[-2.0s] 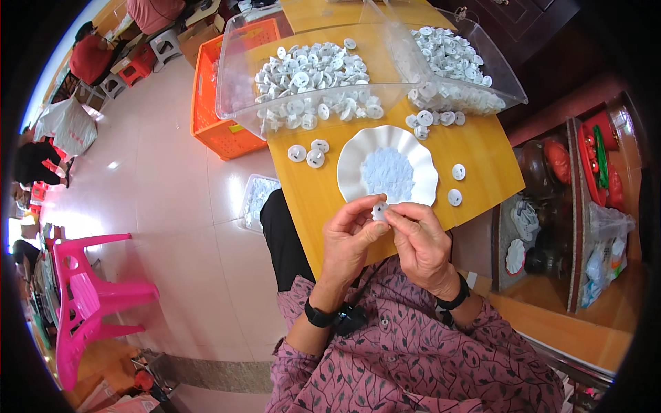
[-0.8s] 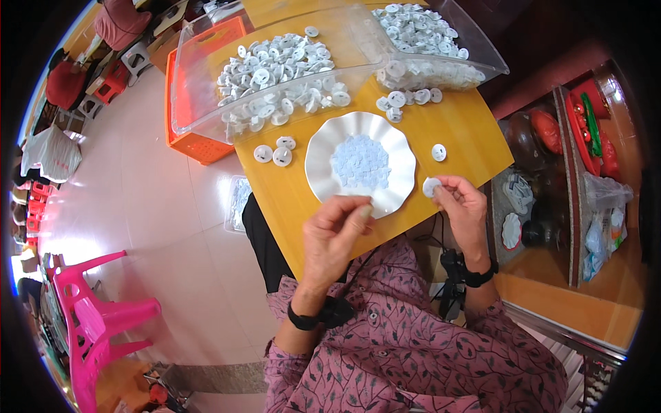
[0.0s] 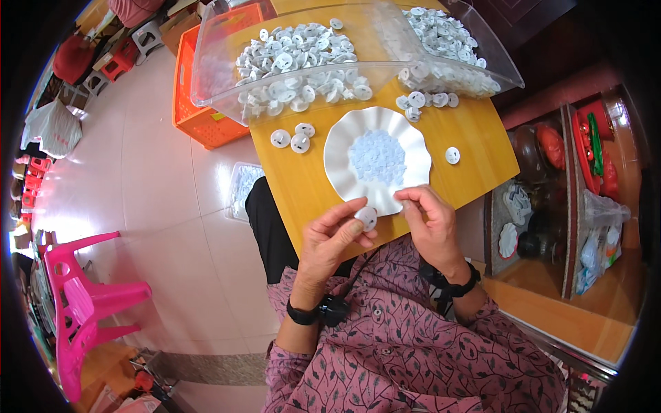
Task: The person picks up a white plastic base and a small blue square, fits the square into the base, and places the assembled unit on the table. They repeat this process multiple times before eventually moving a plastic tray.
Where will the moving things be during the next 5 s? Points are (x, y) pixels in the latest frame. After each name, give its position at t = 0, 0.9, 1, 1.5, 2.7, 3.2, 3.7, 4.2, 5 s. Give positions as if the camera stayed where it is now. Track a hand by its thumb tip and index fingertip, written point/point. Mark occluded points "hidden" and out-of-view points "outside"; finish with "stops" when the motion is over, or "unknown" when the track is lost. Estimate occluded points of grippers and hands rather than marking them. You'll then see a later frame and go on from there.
small pale blue square: hidden hidden hidden (399, 202) (377, 209) (376, 210) hidden hidden hidden
right hand: (403, 209)/(398, 201) (410, 209)/(398, 191) (409, 210)/(397, 193) (402, 210)/(404, 205) (381, 213)/(384, 209) stops

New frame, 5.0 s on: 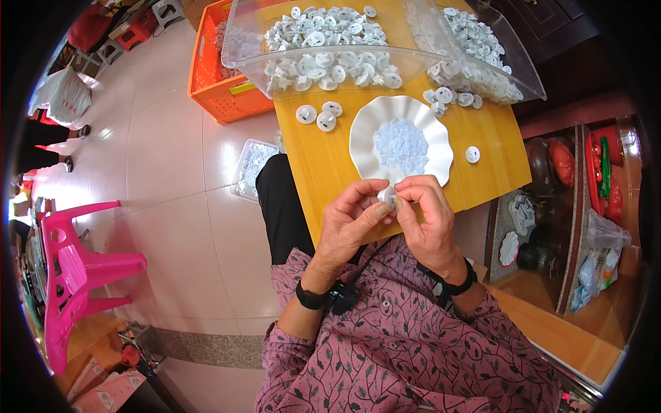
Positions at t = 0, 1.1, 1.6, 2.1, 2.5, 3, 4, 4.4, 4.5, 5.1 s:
white round plastic base: (472, 154) (472, 154) (472, 154) (469, 160) (402, 208) (383, 206) (384, 211) (379, 210) (377, 211) (385, 200)
left hand: (385, 205)/(387, 185) (381, 196)/(383, 177) (296, 9)/(293, 12) (381, 170)/(383, 161) (406, 215)/(412, 197) (387, 207)/(393, 191) (402, 207)/(406, 200) (399, 206)/(398, 205) (397, 205)/(395, 207) (378, 191)/(394, 178)
right hand: (399, 199)/(404, 195) (405, 205)/(397, 188) (472, 176)/(473, 163) (472, 162)/(476, 156) (415, 208)/(415, 201) (424, 199)/(417, 180) (420, 199)/(413, 196) (412, 202)/(412, 186) (412, 202)/(409, 185) (422, 192)/(414, 185)

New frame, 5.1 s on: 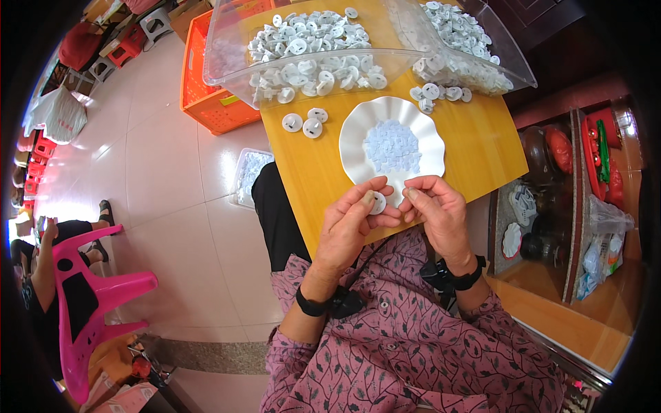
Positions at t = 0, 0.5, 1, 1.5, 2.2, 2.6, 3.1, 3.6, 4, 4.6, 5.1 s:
small pale blue square: (405, 190) (421, 183) (403, 197) (394, 197) (391, 196) hidden hidden hidden hidden hidden hidden
left hand: (368, 194)/(384, 180) (383, 205)/(392, 182) (385, 215)/(384, 181) stops
right hand: (413, 191)/(404, 185) (428, 182)/(422, 175) (411, 199)/(405, 190) (400, 203)/(397, 195) (397, 204)/(394, 194) (397, 205)/(395, 197) (397, 202)/(396, 197) (398, 203)/(398, 194) (395, 202)/(400, 198) stops

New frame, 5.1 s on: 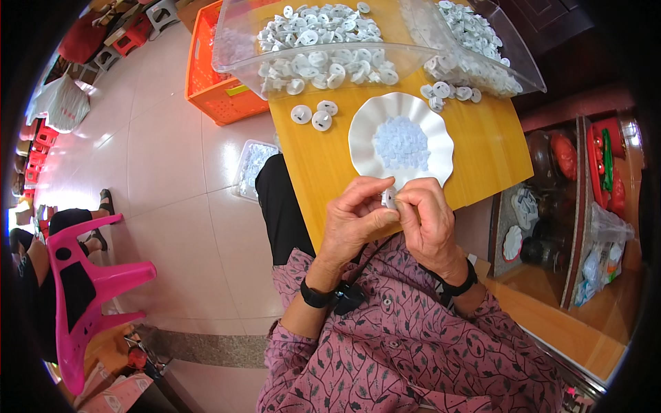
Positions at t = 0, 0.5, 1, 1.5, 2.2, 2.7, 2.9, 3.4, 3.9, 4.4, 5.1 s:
white round plastic base: (389, 197) (382, 193) (378, 184) hidden hidden hidden hidden hidden hidden hidden hidden
white round plastic base: (436, 104) (436, 104) (436, 104) (436, 104) (435, 108) (458, 152) (458, 167) (400, 215) (387, 210) (385, 208) (382, 204)
left hand: (396, 214)/(390, 181) (387, 207)/(382, 176) (381, 198)/(376, 168) (283, 16)/(286, 16) (368, 171)/(369, 165) (390, 196)/(393, 192) (400, 204)/(402, 195) (402, 215)/(403, 202) (390, 208)/(391, 199) (388, 206)/(390, 198) unknown
right hand: (402, 201)/(406, 198) (404, 204)/(397, 189) (401, 204)/(395, 185) (439, 183)/(436, 170) (444, 128)/(436, 114) (464, 152)/(465, 149) (466, 168)/(465, 164) (421, 198)/(420, 193) (416, 190)/(405, 173) (436, 193)/(429, 187) (415, 208)/(413, 190)

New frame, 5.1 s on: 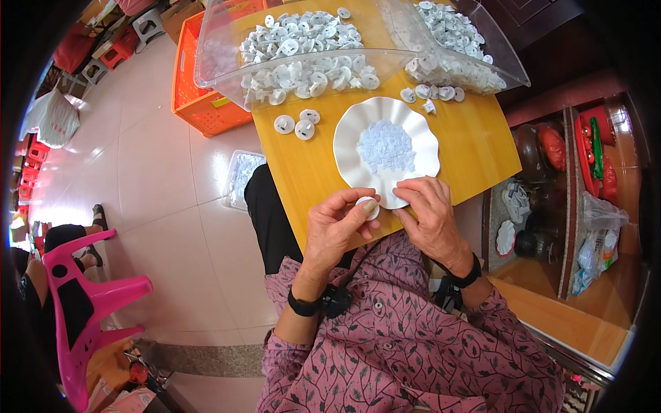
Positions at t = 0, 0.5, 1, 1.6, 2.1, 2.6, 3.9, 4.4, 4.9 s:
white round plastic base: (368, 209) (365, 207) (373, 199) (379, 199) (380, 202) (379, 204) (375, 200) (375, 203) (376, 207)
small pale blue square: hidden hidden (406, 193) (392, 198) (389, 203) hidden hidden hidden hidden
right hand: (402, 210)/(400, 193) (404, 211)/(401, 204) (410, 196)/(411, 195) (396, 203)/(399, 202) (395, 208)/(400, 205) (396, 210)/(400, 208) (390, 207)/(395, 202) (391, 207)/(395, 203) (393, 209)/(396, 207)

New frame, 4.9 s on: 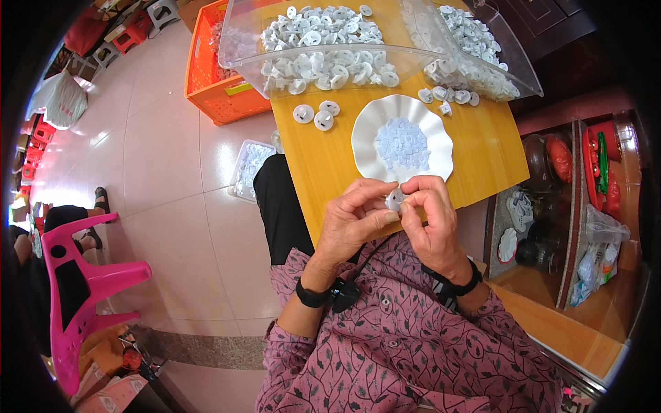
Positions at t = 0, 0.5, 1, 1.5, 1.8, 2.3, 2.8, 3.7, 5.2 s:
left hand: (395, 216)/(395, 188) (396, 216)/(397, 189) (394, 216)/(395, 188) (393, 216)/(394, 186) (394, 215)/(393, 185) (393, 215)/(393, 185) (390, 213)/(389, 182) (391, 215)/(385, 184) (388, 209)/(383, 177)

